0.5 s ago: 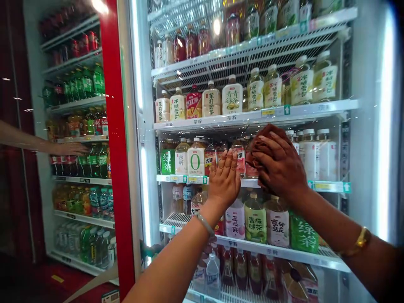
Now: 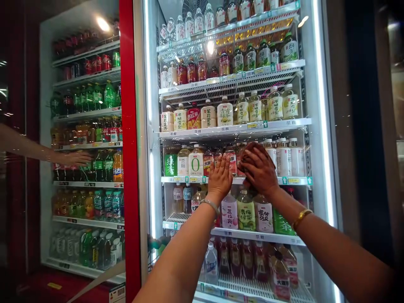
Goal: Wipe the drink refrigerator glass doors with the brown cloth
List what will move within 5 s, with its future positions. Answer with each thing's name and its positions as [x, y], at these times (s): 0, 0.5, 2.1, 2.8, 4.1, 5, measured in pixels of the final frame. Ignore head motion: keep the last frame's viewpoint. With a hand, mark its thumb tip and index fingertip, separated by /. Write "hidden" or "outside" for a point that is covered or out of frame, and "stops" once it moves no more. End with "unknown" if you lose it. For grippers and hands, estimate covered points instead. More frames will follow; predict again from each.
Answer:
brown cloth: [254, 162] [259, 168] [280, 162] [313, 184] [277, 208] [263, 209]
left hand: [229, 172]/[229, 158] [234, 174]/[230, 160] [265, 178]/[263, 161] [271, 190]/[266, 172] [258, 215]/[257, 198] [238, 209]/[237, 194]
right hand: [242, 171]/[239, 166] [248, 177]/[244, 172] [271, 168]/[268, 166] [303, 188]/[305, 175] [267, 217]/[262, 208] [239, 220]/[236, 210]

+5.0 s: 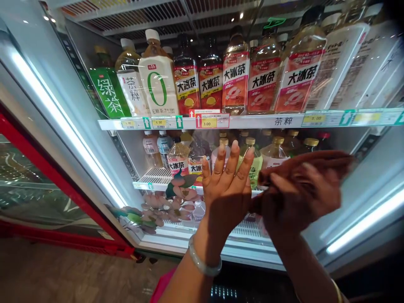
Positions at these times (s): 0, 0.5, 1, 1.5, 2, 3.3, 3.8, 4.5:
brown cloth: [300, 178] [291, 187] [283, 195] [275, 202] [294, 205] [326, 214] [348, 200] [331, 211]
left hand: [242, 177]/[250, 150] [239, 183]/[240, 155] [239, 190]/[244, 164] [238, 204]/[240, 184] [249, 201]/[251, 183] [292, 206]/[313, 191] [291, 214]/[306, 192] [292, 218]/[304, 196]

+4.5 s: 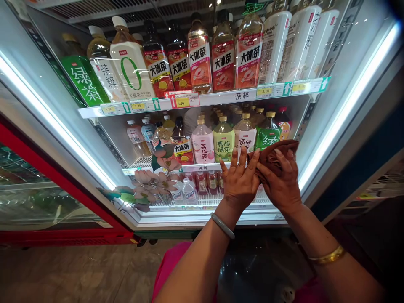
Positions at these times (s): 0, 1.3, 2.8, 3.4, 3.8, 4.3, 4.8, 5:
brown cloth: [276, 160] [291, 148] [293, 159] [294, 163] [254, 174] [226, 179] [219, 171] [220, 176]
left hand: [252, 172]/[257, 151] [234, 164]/[230, 143] [255, 178]/[258, 157] [249, 179]/[249, 158] [232, 182]/[231, 161] [205, 184]/[203, 165] [203, 186]/[199, 166] [200, 186]/[194, 168]
right hand: [259, 174]/[255, 165] [276, 162]/[280, 143] [277, 171]/[282, 156] [280, 171]/[283, 157] [243, 184]/[238, 176] [217, 190]/[210, 184] [206, 185]/[202, 175] [214, 188]/[207, 180]

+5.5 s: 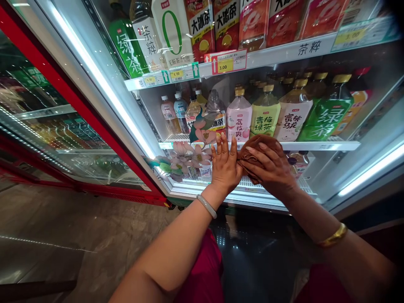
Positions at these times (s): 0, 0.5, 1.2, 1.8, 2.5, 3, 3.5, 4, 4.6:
brown cloth: [260, 157] [276, 156] [327, 140] [358, 140] [329, 158] [329, 161] [362, 150] outside outside
left hand: [235, 162]/[233, 138] [248, 167]/[249, 145] [264, 170]/[270, 146] [279, 166]/[285, 140] [298, 164]/[302, 140] [295, 162]/[300, 139] [299, 165]/[303, 141] [304, 170]/[314, 145] [298, 167]/[309, 142]
right hand: [252, 167]/[243, 161] [263, 167]/[253, 161] [304, 158]/[303, 144] [325, 159]/[332, 141] [310, 171]/[305, 160] [306, 173]/[304, 162] [328, 164]/[338, 147] [368, 150]/[385, 131] outside

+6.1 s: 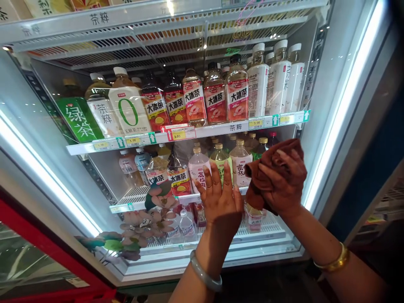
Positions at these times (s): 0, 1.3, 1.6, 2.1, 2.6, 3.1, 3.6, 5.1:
brown cloth: [273, 173] [208, 174] [174, 177] [155, 170] [158, 178] [168, 189] [188, 196] [212, 165]
left hand: [233, 186]/[226, 164] [166, 192]/[149, 173] [156, 197]/[137, 178] [135, 198]/[115, 178] [134, 199]/[110, 182] [129, 203]/[113, 187] [153, 201]/[127, 184] [188, 193]/[177, 171]
right hand: [257, 177]/[261, 166] [197, 181]/[191, 171] [160, 192]/[145, 182] [144, 181]/[126, 169] [152, 195]/[134, 184] [166, 198]/[147, 193] [188, 202]/[173, 200] [198, 178]/[192, 165]

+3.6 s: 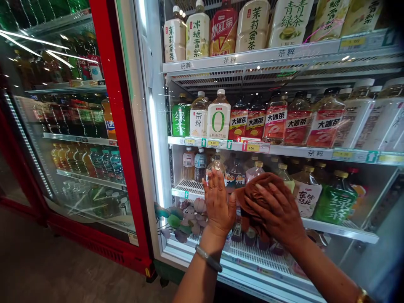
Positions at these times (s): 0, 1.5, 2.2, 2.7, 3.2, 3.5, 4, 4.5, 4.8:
brown cloth: [262, 200] [300, 180] [309, 193] [346, 189] [372, 194] [358, 204] outside outside outside
left hand: [232, 194]/[221, 174] [263, 198]/[263, 176] [274, 200]/[279, 178] [288, 203]/[295, 181] [332, 223]/[342, 200] [321, 219]/[326, 196] [380, 204]/[381, 171] outside [401, 96]/outside
right hand: [259, 207]/[248, 199] [276, 188]/[281, 175] [290, 200]/[289, 188] [319, 191]/[332, 176] [352, 199]/[352, 185] [332, 209]/[342, 193] [384, 185]/outside outside outside

